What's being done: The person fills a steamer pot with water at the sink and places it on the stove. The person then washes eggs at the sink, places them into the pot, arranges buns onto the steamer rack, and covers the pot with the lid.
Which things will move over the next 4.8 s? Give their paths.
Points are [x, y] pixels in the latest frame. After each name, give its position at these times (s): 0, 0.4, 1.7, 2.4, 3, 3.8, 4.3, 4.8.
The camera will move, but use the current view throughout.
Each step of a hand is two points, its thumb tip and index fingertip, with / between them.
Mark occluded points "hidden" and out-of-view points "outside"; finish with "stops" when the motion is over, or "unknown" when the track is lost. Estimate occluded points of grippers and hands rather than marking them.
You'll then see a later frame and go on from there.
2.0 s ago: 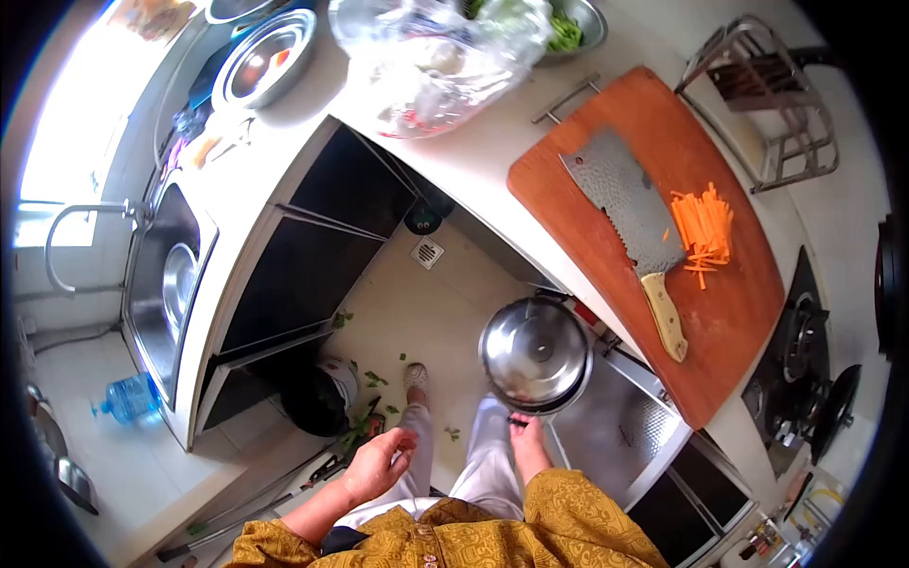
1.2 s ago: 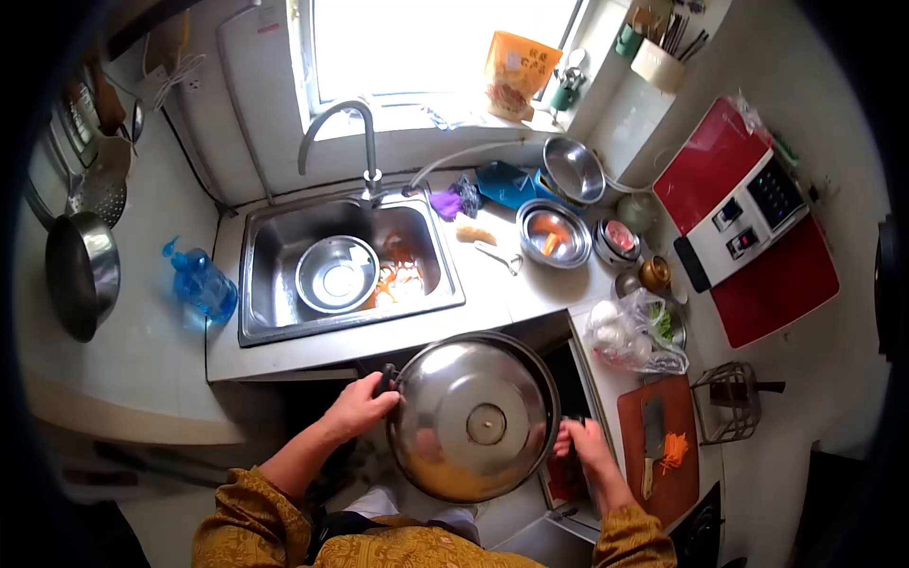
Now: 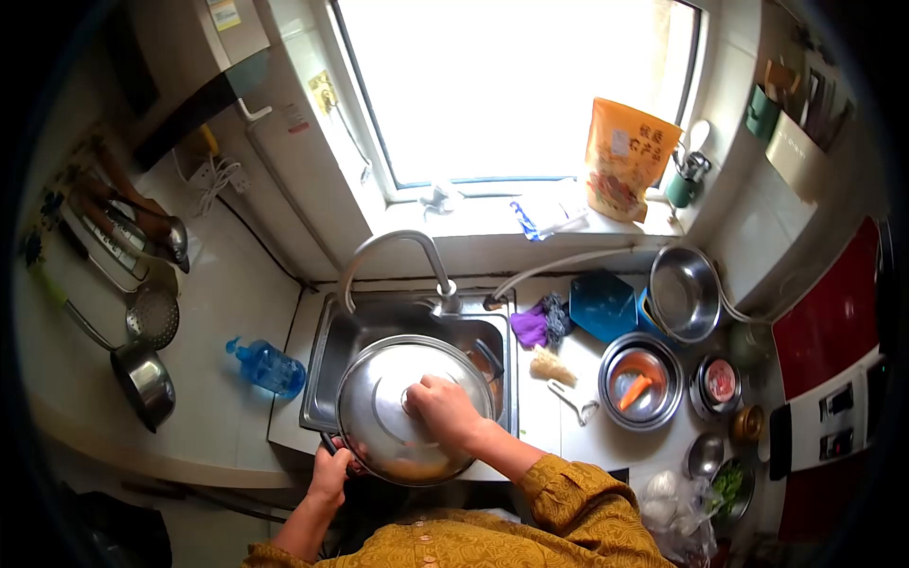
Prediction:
steel steamer pot: [415, 413] [357, 402] [364, 363] [365, 358] [375, 363] [383, 366] [355, 343] [366, 342]
steel pot lid: [413, 408] [409, 372] [550, 396] stops
left hand: [349, 452]/[357, 447] [316, 435]/[319, 432] [332, 411]/[333, 410] [341, 410]/[341, 406] [358, 427]/[349, 423] [369, 436]/[368, 430] [363, 407]/[362, 402] [363, 409]/[362, 405]
right hand: [416, 402]/[419, 399] [422, 347]/[418, 343] [436, 313]/[445, 305] [445, 327]/[442, 317] [442, 351]/[445, 321] [489, 464]/[484, 449] [495, 458]/[491, 449] [495, 457]/[491, 447]

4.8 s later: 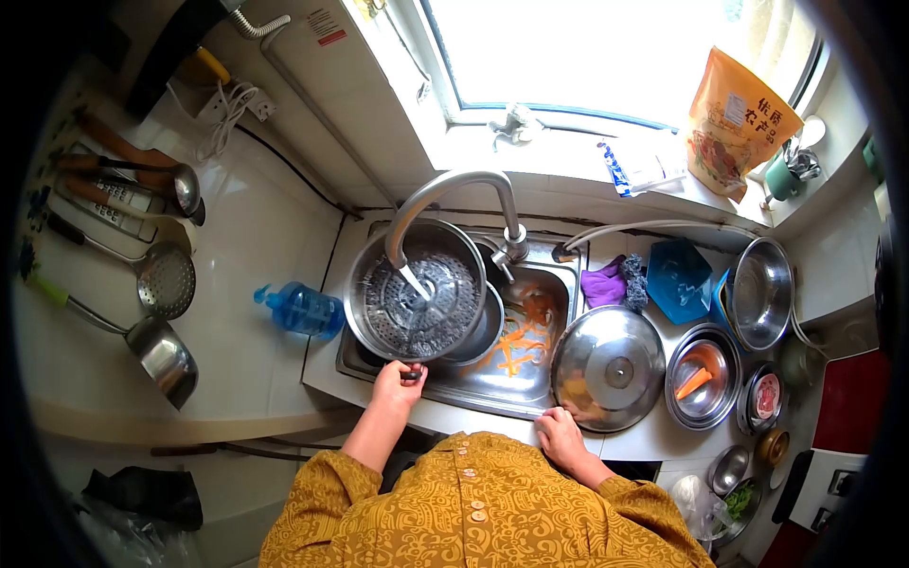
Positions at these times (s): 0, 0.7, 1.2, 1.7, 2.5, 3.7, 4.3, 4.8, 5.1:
steel steamer pot: [416, 291] [442, 320] [438, 327] stops
carrot piece: [693, 383] [693, 383] [693, 383] [697, 380] [714, 368] hidden [746, 536] [748, 365] [748, 371]
left hand: [407, 368]/[407, 362] [425, 399]/[422, 391] [413, 408]/[413, 398] stops
right hand: [542, 434]/[540, 423] [542, 434]/[540, 423] [545, 428]/[543, 419] [696, 375]/[713, 376] [715, 372]/[733, 360] outside [729, 535]/[706, 520] [736, 380]/[740, 349] [754, 364]/[747, 360]

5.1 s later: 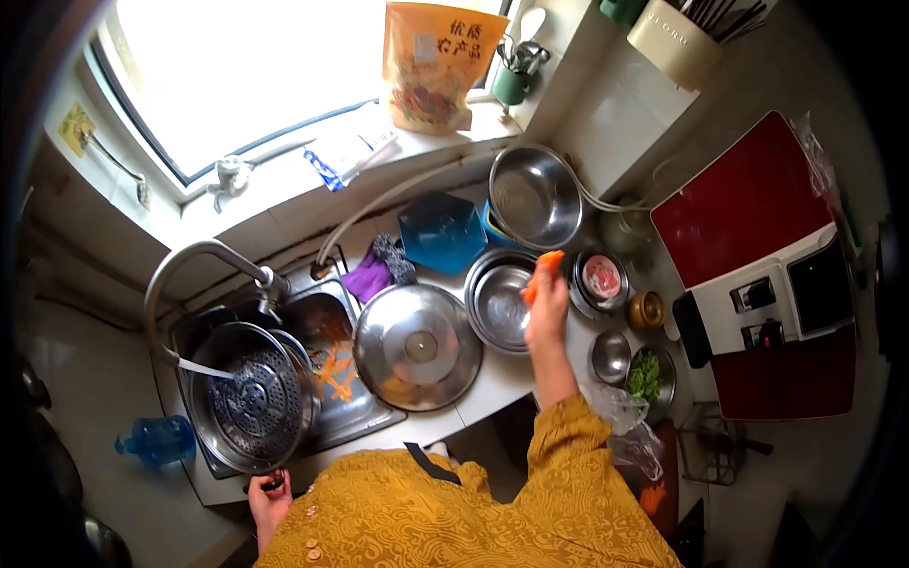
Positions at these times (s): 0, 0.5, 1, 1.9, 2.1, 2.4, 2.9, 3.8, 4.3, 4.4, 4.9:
steel steamer pot: [247, 396] [249, 396] [247, 395] [237, 408] [233, 412] [239, 410] [247, 407] [240, 410] stops
carrot piece: [544, 274] [525, 302] [495, 302] [497, 312] stops
right hand: [545, 265]/[537, 265] [521, 295]/[521, 300] [491, 308]/[502, 302] [451, 427]/[466, 403] [436, 438]/[458, 414] [417, 443]/[454, 407] stops

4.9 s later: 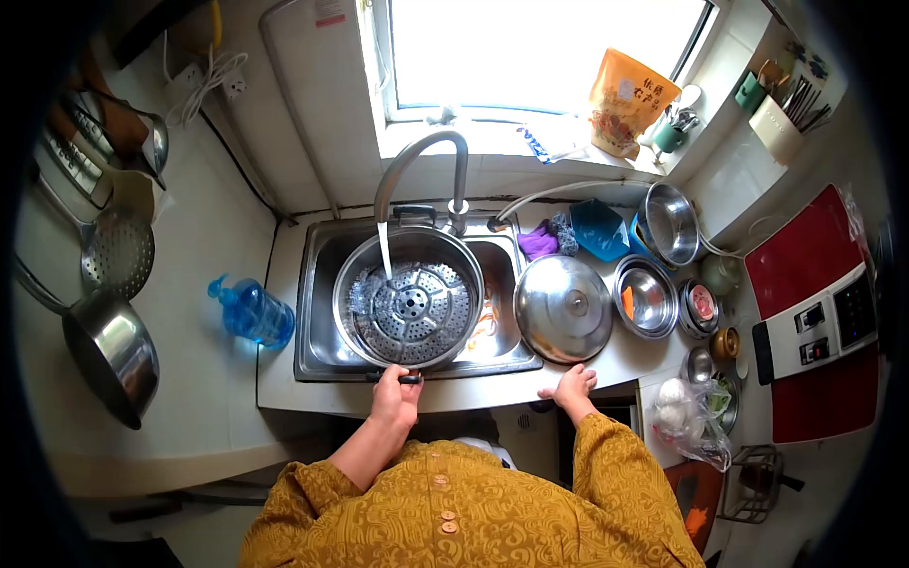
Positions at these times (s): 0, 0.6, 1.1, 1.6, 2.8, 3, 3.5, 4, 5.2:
steel steamer pot: [409, 298] [408, 298] [413, 292] [388, 262] [399, 281] [393, 280] [393, 290] [395, 300] [451, 360]
left hand: [403, 368]/[401, 364] [405, 368]/[403, 366] [416, 362]/[409, 359] [397, 340]/[388, 333] [400, 360]/[392, 353] [396, 360]/[389, 352] [398, 370]/[392, 363] [398, 385]/[389, 381] [370, 420]/[369, 412]
right hand: [539, 394]/[584, 368] [543, 393]/[584, 367] [467, 289]/[468, 290] [450, 277]/[443, 260] [463, 294]/[458, 277] [456, 292]/[452, 276] [456, 300]/[450, 282] [458, 252]/[455, 265] [510, 304]/[509, 306]

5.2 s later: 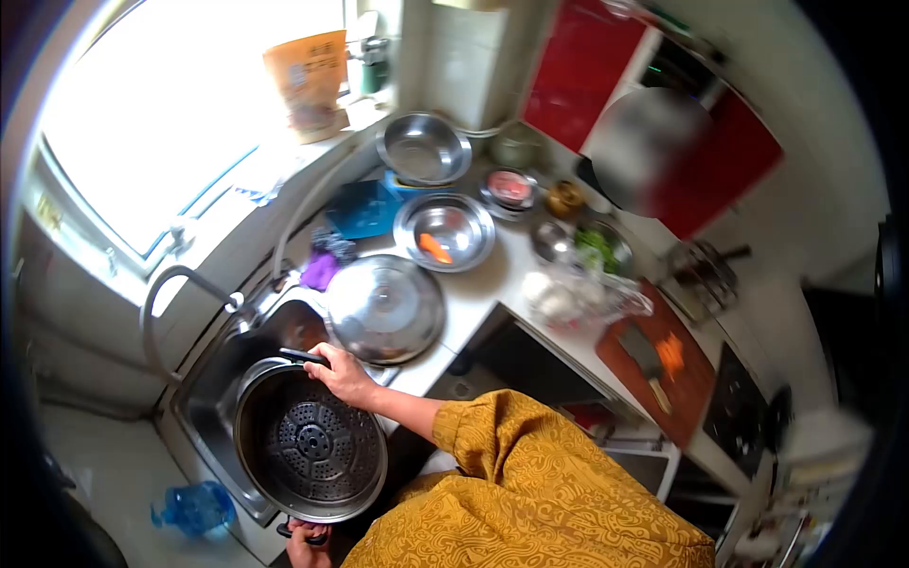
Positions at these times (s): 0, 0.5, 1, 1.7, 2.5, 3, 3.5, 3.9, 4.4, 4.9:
steel steamer pot: [311, 442] [493, 462] [717, 474] [761, 453] [746, 441] [750, 440] [745, 441] [745, 441] [740, 442] [721, 439]
cabinet door with silver inner face: [639, 471] [639, 471] [639, 471] [639, 471] [639, 471] [639, 471] [631, 514] [607, 489] hidden hidden
left hand: [313, 528]/[307, 522] [381, 524]/[382, 510] [680, 504]/[674, 501] [747, 442]/[750, 441] [729, 429]/[728, 430] [732, 438]/[731, 437] [729, 439]/[728, 438] [727, 439]/[727, 437] [720, 439]/[720, 435] [707, 428]/[706, 429]
right hand: [306, 364]/[311, 364] [575, 412]/[567, 407] [746, 453]/[737, 447] [779, 476]/[776, 474] [759, 460]/[756, 458] [765, 447]/[761, 447] [670, 528]/[655, 535] [622, 518]/[610, 525] [652, 499]/[647, 497] outside

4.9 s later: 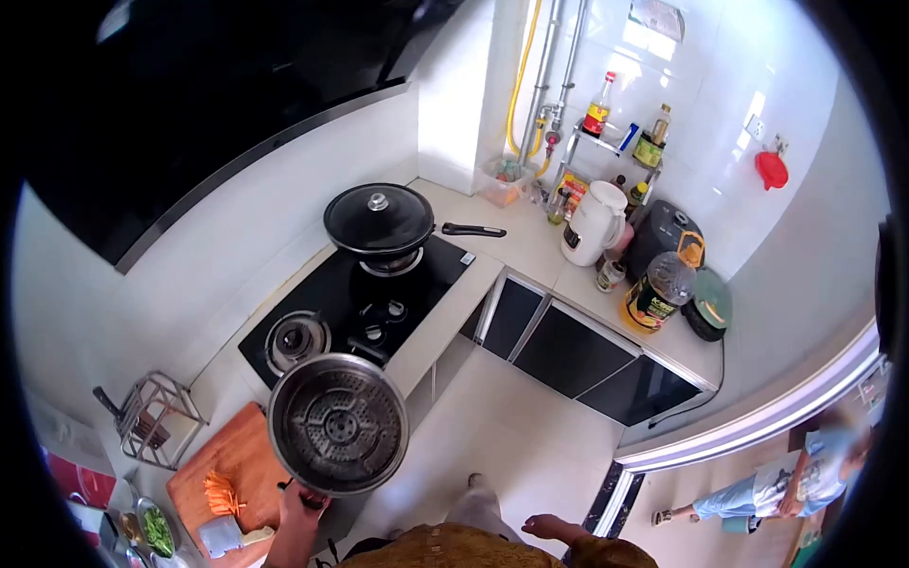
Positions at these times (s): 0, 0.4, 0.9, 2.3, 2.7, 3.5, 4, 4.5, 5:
steel steamer pot: [338, 425] [337, 428] [338, 434] [337, 429] [342, 434] [342, 433] [336, 411] [342, 291] [391, 202]
black wok with lid: [379, 220] [379, 220] [379, 220] [506, 227] [513, 227] stops
left hand: [302, 485]/[303, 484] [296, 487]/[297, 494] [295, 492]/[305, 497] [291, 471]/[305, 479] [288, 479]/[302, 485] [301, 494]/[305, 486] [301, 492]/[299, 492] [279, 379]/[274, 374] [344, 247]/[342, 244]
right hand: [519, 526]/[525, 525] [496, 321]/[495, 305] [464, 242]/[470, 209] [560, 284]/[565, 282] [562, 281]/[571, 276] [516, 276]/[513, 274] [361, 354]/[367, 358] [371, 229]/[373, 241] [411, 163]/[412, 173]

